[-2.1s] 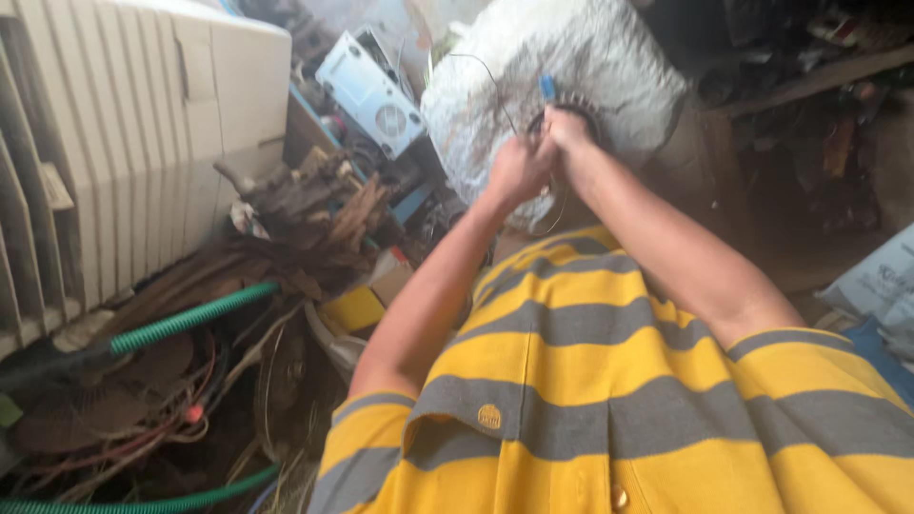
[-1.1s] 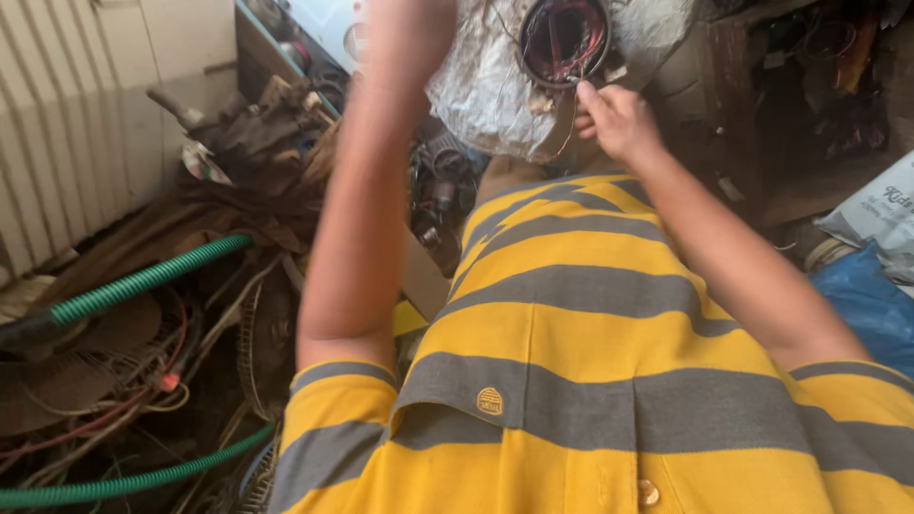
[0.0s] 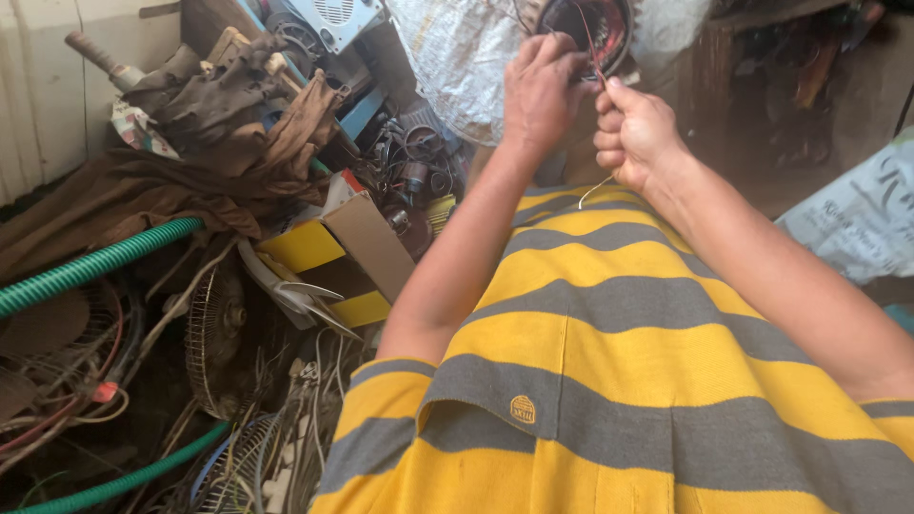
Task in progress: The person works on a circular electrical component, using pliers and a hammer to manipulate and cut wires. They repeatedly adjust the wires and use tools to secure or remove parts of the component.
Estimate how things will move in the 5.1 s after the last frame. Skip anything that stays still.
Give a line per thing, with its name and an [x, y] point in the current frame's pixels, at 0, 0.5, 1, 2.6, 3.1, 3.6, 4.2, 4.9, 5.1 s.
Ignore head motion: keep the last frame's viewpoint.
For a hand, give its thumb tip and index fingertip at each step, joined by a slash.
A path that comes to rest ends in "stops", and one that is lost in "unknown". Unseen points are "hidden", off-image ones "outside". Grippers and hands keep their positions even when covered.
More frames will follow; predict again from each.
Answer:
left hand: [594, 88]/[586, 58] [595, 91]/[576, 56] [556, 38]/[528, 24] [510, 52]/[505, 38] [507, 26]/[505, 17] outside [536, 54]/outside [542, 59]/outside [553, 68]/outside
right hand: [615, 78]/[610, 106] [650, 104]/[647, 124] [621, 80]/[631, 68] [581, 1]/outside [575, 1]/outside [481, 20]/[472, 3] [515, 28]/[504, 40] [508, 18]/[507, 37] [484, 105]/[470, 40]

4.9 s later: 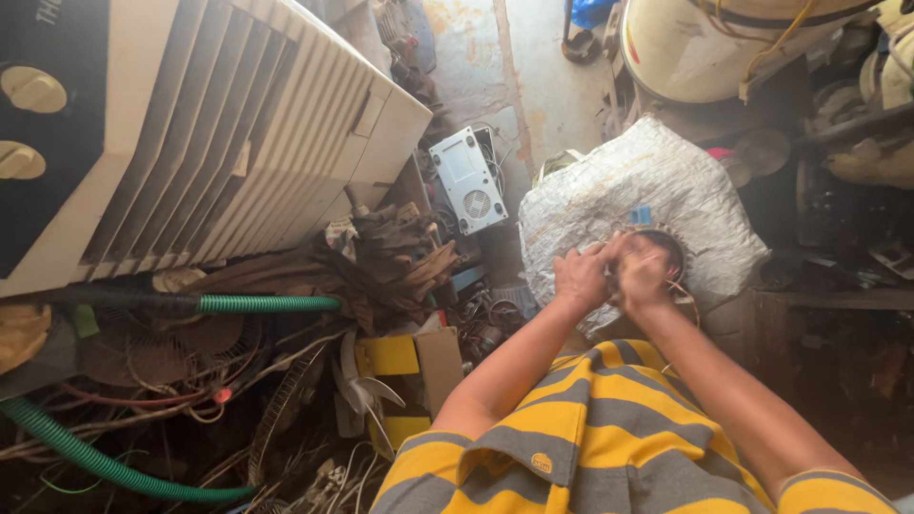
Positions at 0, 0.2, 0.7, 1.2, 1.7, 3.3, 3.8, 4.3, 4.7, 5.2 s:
ball-peen hammer with wooden handle: hidden hidden hidden hidden hidden hidden [781, 399] [704, 315] [751, 332] [735, 320]
left hand: [616, 281]/[621, 232] [624, 289]/[625, 246] [584, 292]/[573, 257] [601, 277]/[619, 276] [643, 311]/[663, 313] [610, 315]/[612, 301] [647, 304]/[646, 296] [638, 310]/[630, 309] [661, 268]/[676, 273] [638, 257]/[647, 248]
right hand: [596, 250]/[593, 261] [568, 294]/[568, 254] [879, 211]/[838, 261] [709, 246]/[682, 241] [667, 355]/[678, 354] unknown

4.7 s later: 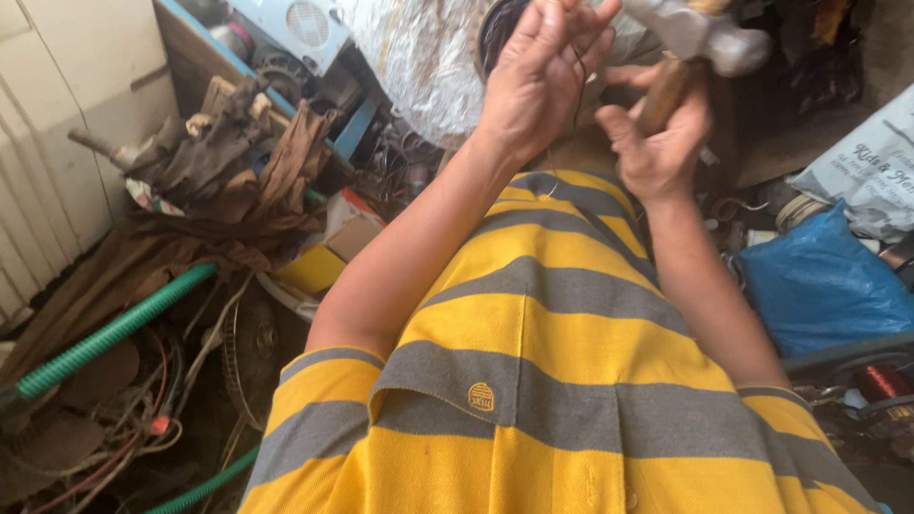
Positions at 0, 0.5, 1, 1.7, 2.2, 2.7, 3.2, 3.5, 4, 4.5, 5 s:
ball-peen hammer with wooden handle: [680, 66] [658, 53] [633, 32] [640, 101] [640, 75] [618, 65] [635, 69] [638, 74] [604, 72] [629, 84] [613, 81]
left hand: [547, 15]/[568, 14] [508, 17]/outside [556, 100]/[545, 94] [547, 83]/[536, 99] [550, 84]/[537, 97] [548, 85]/[536, 96] [559, 80]/[547, 86] [562, 76]/[548, 81] [562, 84]/[554, 81] [557, 70]/[547, 79] [547, 75]/[539, 87]
right hand: [605, 118]/[643, 86] [584, 104]/[621, 81] [598, 85]/[629, 57] [634, 111]/[622, 108] [626, 93]/[614, 94] [606, 91]/[611, 83] [620, 94]/[621, 78] [626, 90]/[625, 81] [601, 95]/[609, 87] [618, 107]/[616, 95] [610, 105]/[613, 100]

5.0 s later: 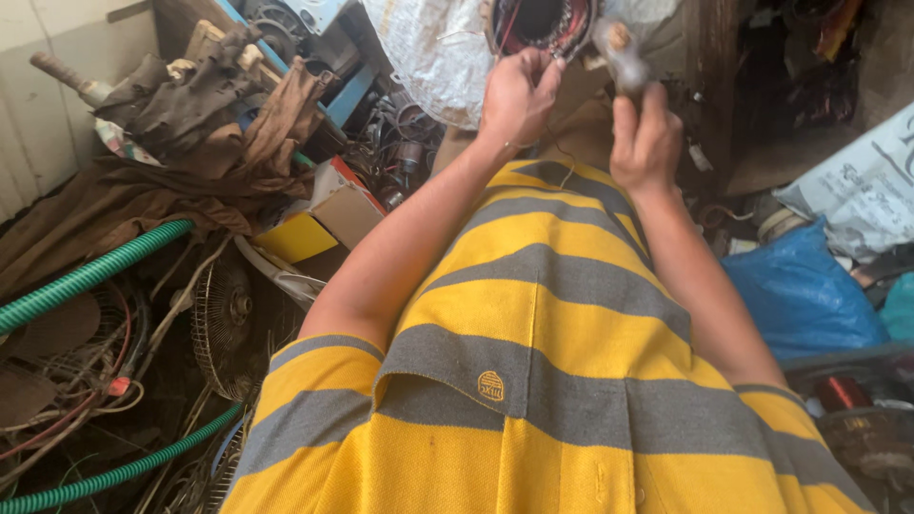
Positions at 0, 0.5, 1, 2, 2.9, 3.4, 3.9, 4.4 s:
ball-peen hammer with wooden handle: [627, 77] [627, 75] outside hidden hidden hidden hidden hidden
pliers with red and white handles: hidden hidden outside [881, 276] [665, 230] [671, 232] [724, 233] [770, 234]
left hand: [560, 62]/[550, 74] [546, 76]/[539, 83] [535, 60]/[553, 43] [558, 111]/[563, 115] [503, 195]/[513, 192] [523, 269]/[529, 233] [433, 278]/[441, 255] [448, 194]/[458, 194]
right hand: [621, 101]/[623, 97] [620, 101]/[623, 96] outside [832, 231]/[865, 204] [679, 213]/[670, 202] [711, 224]/[714, 221] [734, 329]/[723, 321] [757, 263]/[763, 243]

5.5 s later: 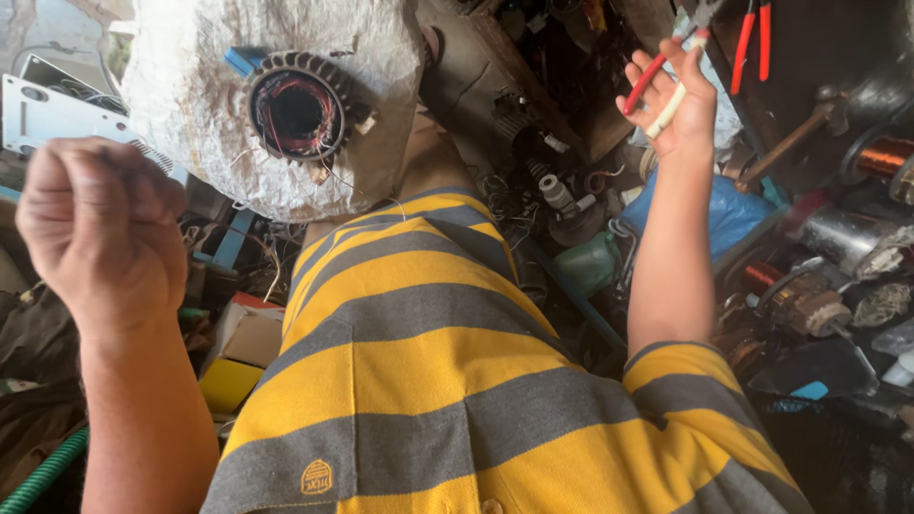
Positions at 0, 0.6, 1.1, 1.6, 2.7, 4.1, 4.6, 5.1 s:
round finned motor stator with copper windings: [300, 109] [300, 109] [300, 109] [300, 109] [300, 109] [349, 46] [304, 45] [337, 41]
pliers with red and white handles: [676, 69] [466, 106] [313, 102] [298, 102] [436, 85] [633, 178] [585, 66] [516, 89]
left hand: [76, 162]/[122, 186] outside [58, 152]/[62, 114] [42, 104]/[49, 72] [355, 73]/[347, 54] [366, 90]/[348, 70] [321, 96]/[304, 93] [366, 90]/[346, 95]
right hand: [700, 52]/[666, 47] [445, 140]/[445, 129] [313, 148]/[334, 147] [317, 160]/[310, 153] [446, 130]/[429, 100] [621, 183]/[632, 175] [574, 98]/[576, 91] [513, 124]/[511, 118]

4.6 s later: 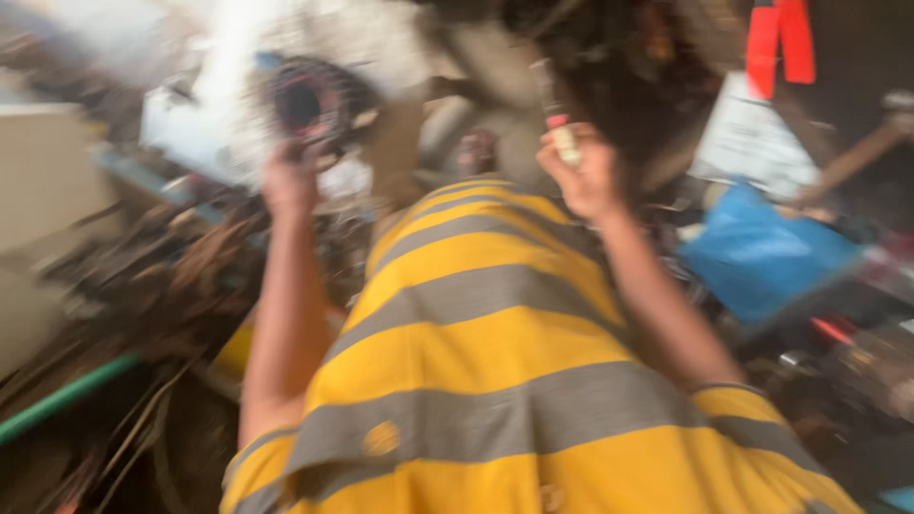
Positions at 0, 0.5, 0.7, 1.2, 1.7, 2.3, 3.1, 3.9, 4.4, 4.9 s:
round finned motor stator with copper windings: [314, 103] [332, 100] [337, 103] [329, 115] [326, 114] [326, 114] [334, 115] [302, 136] [298, 119] [298, 137]
pliers with red and white handles: [558, 126] [465, 145] [406, 115] [410, 171] [360, 97] [737, 102] hidden hidden [846, 124] hidden
left hand: [324, 145]/[312, 142] [351, 141]/[340, 144] [360, 137]/[351, 147] [338, 154]/[330, 163] [361, 156]/[364, 182] [275, 118]/[258, 88] [331, 119]/[339, 83] [288, 131]/[279, 106] [311, 155]/[260, 145] [312, 168]/[305, 176]
right hand: [546, 156]/[551, 149] [459, 178]/[463, 172] [392, 145]/[403, 140] [423, 194]/[403, 186] [355, 135]/[359, 99] [706, 111]/[708, 114] [405, 154]/[426, 120] [353, 143]/[380, 133] [574, 46]/[570, 59] outside

